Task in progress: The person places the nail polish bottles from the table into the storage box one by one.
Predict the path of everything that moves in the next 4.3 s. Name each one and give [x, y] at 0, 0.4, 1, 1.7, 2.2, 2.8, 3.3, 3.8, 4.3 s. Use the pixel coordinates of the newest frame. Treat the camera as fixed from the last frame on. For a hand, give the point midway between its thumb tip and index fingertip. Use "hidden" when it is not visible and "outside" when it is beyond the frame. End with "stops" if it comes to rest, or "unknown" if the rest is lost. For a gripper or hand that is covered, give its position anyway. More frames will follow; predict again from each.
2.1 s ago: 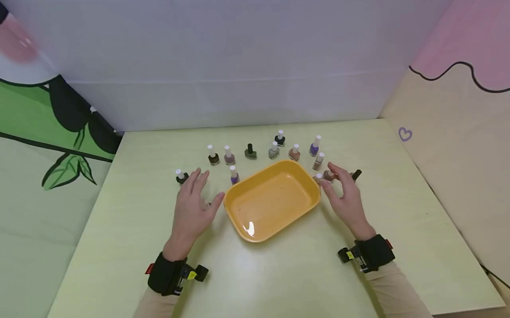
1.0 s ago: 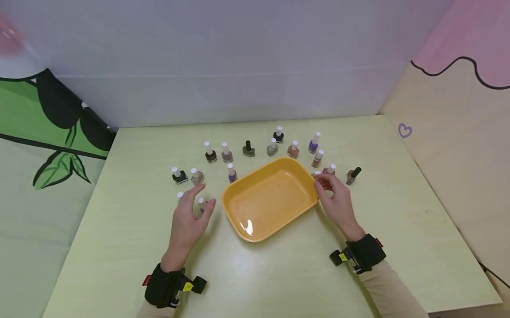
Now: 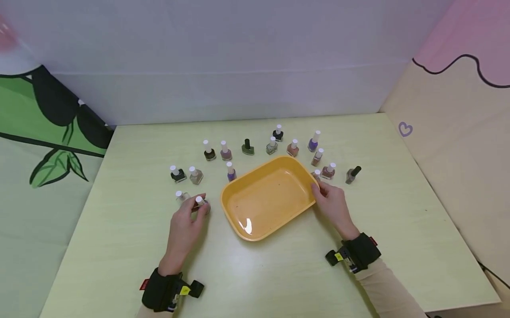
purple nail polish bottle with white cap: [202, 204] [203, 202] [208, 193] [243, 200] [257, 208] [257, 214] [255, 216] [250, 213] [250, 213]
left hand: [200, 201] [201, 198] [206, 190] [240, 199] [247, 205] [248, 215] [248, 217] [250, 207] [222, 190]

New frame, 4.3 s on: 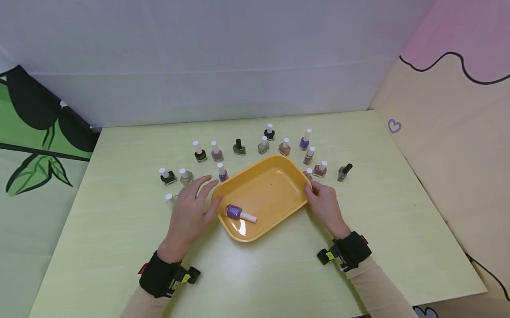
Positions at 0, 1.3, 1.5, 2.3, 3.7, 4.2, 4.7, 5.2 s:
pearly white nail polish bottle: [171, 200] [172, 201] [173, 201] [179, 195] [246, 195] [256, 201] [260, 209] [261, 212]
left hand: [214, 191] [170, 195] [170, 197] [178, 192] [241, 194] [248, 202] [252, 212] [254, 212]

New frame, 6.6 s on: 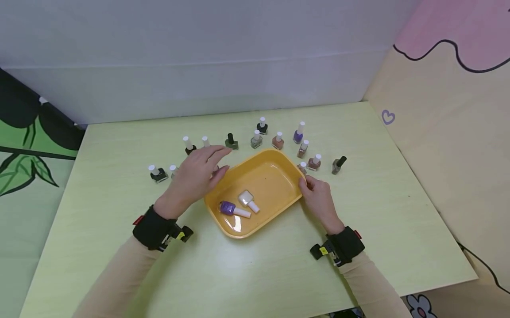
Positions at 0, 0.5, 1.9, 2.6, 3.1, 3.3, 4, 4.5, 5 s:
purple nail polish bottle with white cap: [215, 169] [215, 169] [213, 167] [209, 159] [223, 157] [232, 159] [253, 180] [264, 195] [265, 201]
left hand: [222, 161] [207, 158] [210, 165] [208, 155] [222, 156] [230, 160] [250, 182] [254, 195] [256, 202]

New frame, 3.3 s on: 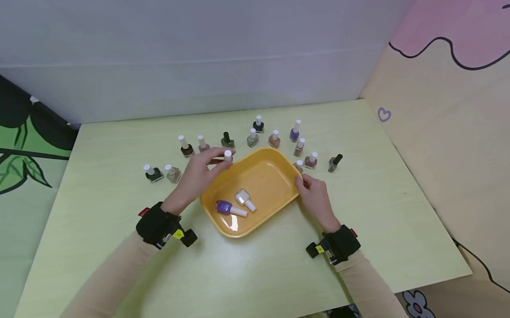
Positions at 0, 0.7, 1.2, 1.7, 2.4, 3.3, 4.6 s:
purple nail polish bottle with white cap: [228, 158] [250, 179] [260, 194] [262, 200] [263, 202] [254, 194] [254, 194]
left hand: [226, 159] [246, 181] [250, 194] [252, 201] [253, 199] [230, 176] [216, 172]

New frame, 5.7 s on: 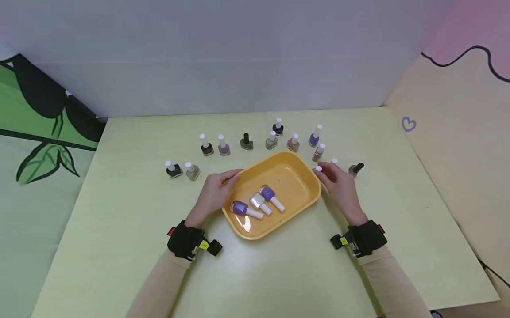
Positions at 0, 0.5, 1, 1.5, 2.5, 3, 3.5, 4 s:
glittery taupe nail polish bottle: [317, 170] [320, 168] [317, 157] [298, 165] [279, 183] [278, 190] [279, 192] [286, 185]
right hand: [309, 169] [313, 164] [311, 154] [290, 163] [275, 184] [270, 192] [269, 193] [280, 172]

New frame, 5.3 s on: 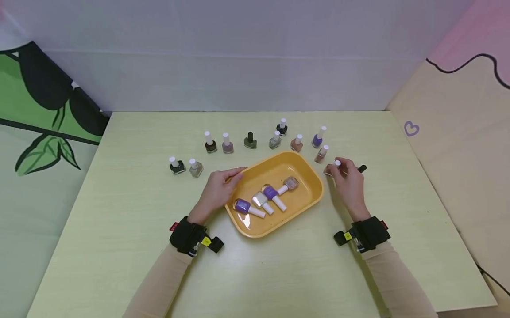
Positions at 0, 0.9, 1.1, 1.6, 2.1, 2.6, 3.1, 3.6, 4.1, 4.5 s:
dusty pink nail polish bottle: [332, 169] [333, 167] [334, 163] [320, 158] [293, 165] [283, 172] hidden hidden hidden hidden
right hand: [325, 162] [327, 160] [326, 157] [311, 155] [282, 165] [277, 174] [272, 182] [266, 191] [263, 187] [263, 186]

